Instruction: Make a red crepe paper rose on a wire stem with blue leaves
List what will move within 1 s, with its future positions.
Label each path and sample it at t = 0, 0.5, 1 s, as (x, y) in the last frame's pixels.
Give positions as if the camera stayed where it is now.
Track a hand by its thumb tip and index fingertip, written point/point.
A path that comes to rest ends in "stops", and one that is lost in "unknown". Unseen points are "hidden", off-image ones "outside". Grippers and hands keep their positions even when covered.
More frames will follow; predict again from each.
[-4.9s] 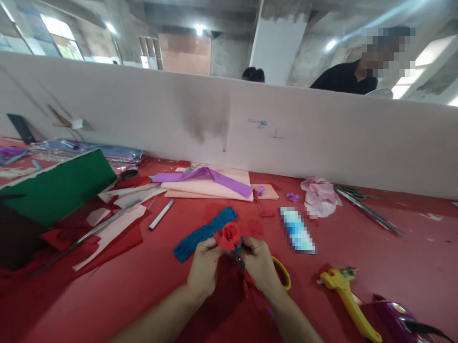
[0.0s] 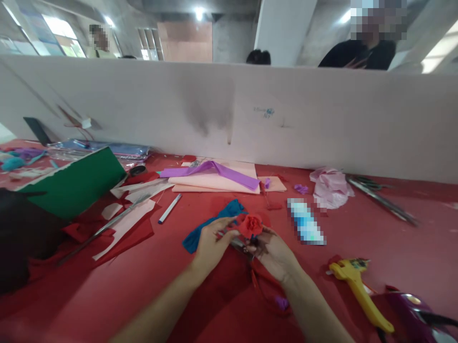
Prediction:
red crepe paper rose with blue leaves: (251, 226) (259, 196) hidden
right hand: (250, 231)/(250, 228) (264, 194)/(265, 192) unknown

